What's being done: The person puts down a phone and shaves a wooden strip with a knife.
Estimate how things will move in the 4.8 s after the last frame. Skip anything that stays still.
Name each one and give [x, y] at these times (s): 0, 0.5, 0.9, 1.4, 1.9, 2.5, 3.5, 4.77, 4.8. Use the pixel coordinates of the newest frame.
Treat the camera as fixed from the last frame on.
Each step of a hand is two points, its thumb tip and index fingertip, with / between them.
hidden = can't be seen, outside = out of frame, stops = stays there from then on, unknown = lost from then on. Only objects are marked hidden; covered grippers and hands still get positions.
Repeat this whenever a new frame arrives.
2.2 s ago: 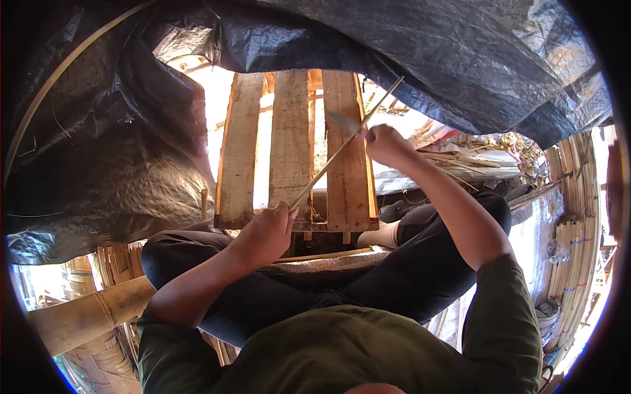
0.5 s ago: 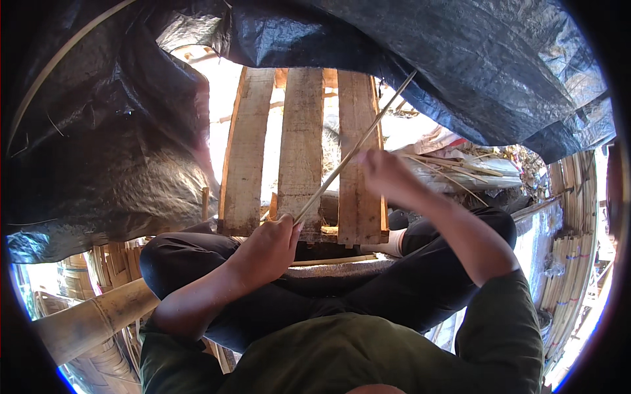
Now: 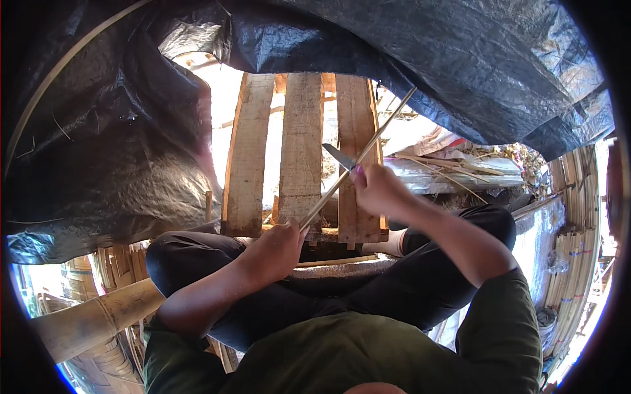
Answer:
thin bamboo strip: [325, 198] [325, 201] [324, 196] [330, 199] [332, 197] [333, 210] [333, 205] [328, 206] [329, 209]
knife with pink handle: [348, 164] [349, 167] [369, 138] [369, 145] [368, 153] [354, 176] [356, 174] [338, 183] [339, 187]
right hand: [359, 166]/[366, 176] [361, 164]/[370, 179] [369, 157]/[376, 171] [369, 166]/[376, 173] [369, 168]/[383, 185] [370, 192]/[379, 194] [370, 196]/[375, 185] [358, 209]/[366, 202] [360, 206]/[368, 199]

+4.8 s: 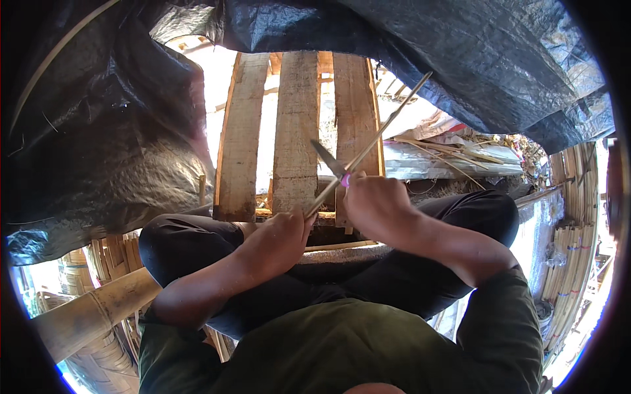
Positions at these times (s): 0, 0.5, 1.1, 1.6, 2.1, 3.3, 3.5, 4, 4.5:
thin bamboo strip: [326, 192] [324, 188] [327, 187] [318, 183] [312, 187] [311, 194] [310, 194] [303, 198] [305, 197]
knife with pink handle: [337, 169] [334, 166] [384, 111] [395, 85] [342, 146] [336, 151] [352, 135] [347, 135] [341, 142]
left hand: [309, 220]/[295, 222] [309, 216]/[294, 220] [313, 225]/[302, 221] [294, 221]/[286, 228] [290, 230]/[276, 234] [286, 236]/[276, 238] stops
right hand: [358, 189]/[367, 182] [350, 190]/[358, 182] [364, 134]/[375, 135] [380, 106]/[389, 110] [357, 145]/[372, 163] [352, 145]/[365, 167] [358, 140]/[372, 161] [351, 146]/[364, 168] [352, 145]/[364, 168]

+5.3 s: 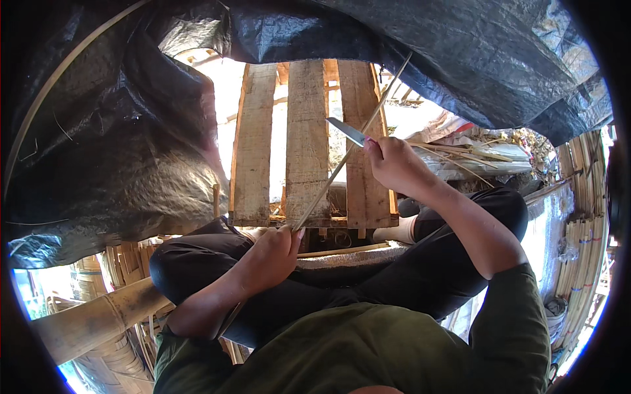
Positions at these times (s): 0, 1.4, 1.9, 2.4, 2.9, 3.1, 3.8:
knife with pink handle: [356, 137] [336, 161] [339, 159] [352, 137] [345, 142] [340, 158] [342, 155]
right hand: [360, 151]/[373, 177] [351, 159]/[362, 180] [351, 161]/[363, 181] [359, 141]/[372, 161] [357, 152]/[367, 173] [352, 156]/[365, 171] [356, 151]/[364, 172]

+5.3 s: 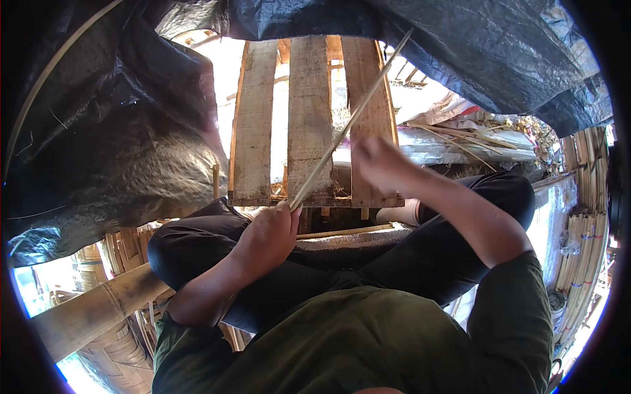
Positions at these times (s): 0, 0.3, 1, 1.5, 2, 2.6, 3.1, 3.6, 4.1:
knife with pink handle: [345, 140] [349, 119] [328, 154] [350, 119] [353, 107] [334, 148] [332, 148] [331, 144] [330, 139]
right hand: [354, 143]/[366, 168] [357, 130]/[365, 157] [352, 142]/[361, 168] [343, 154]/[351, 176] [347, 134]/[358, 161] [351, 140]/[357, 160] [349, 143]/[354, 165] [343, 141]/[349, 164] [342, 147]/[349, 164]

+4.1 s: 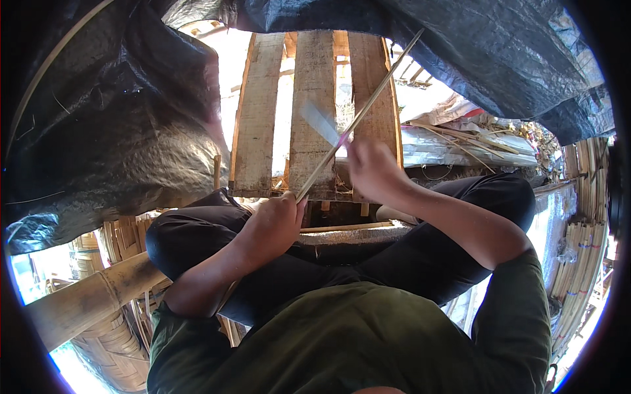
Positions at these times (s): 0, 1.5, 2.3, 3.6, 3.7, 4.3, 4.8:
thin bamboo strip: [319, 169] [335, 176] [329, 168] [344, 145] stops
knife with pink handle: [333, 134] [365, 107] [380, 110] [382, 98] [378, 95] [367, 98] [367, 99]
left hand: [304, 204]/[290, 213] [326, 193]/[323, 216] [313, 201]/[303, 198] [336, 162]/[334, 145] stops
right hand: [345, 142]/[352, 159] [376, 119]/[389, 143] [392, 114]/[407, 129] [396, 101]/[405, 113] [391, 99]/[400, 111] [376, 102]/[386, 118] [376, 102]/[389, 123]

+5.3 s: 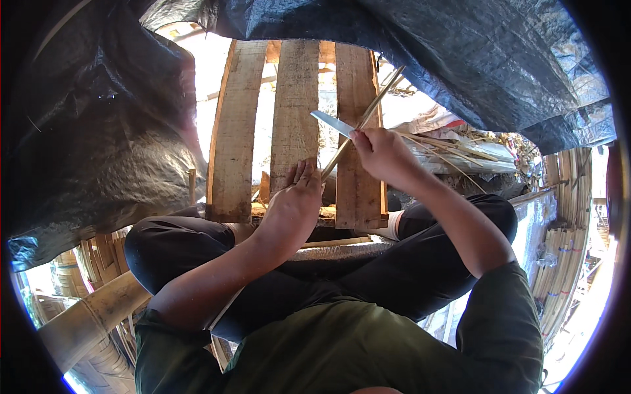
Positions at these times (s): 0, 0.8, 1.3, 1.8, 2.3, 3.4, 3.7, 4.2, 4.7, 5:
knife with pink handle: [343, 128] [344, 129] [352, 117] [355, 113] [343, 131] [354, 128] [340, 139] [354, 119] [339, 140] [342, 130]

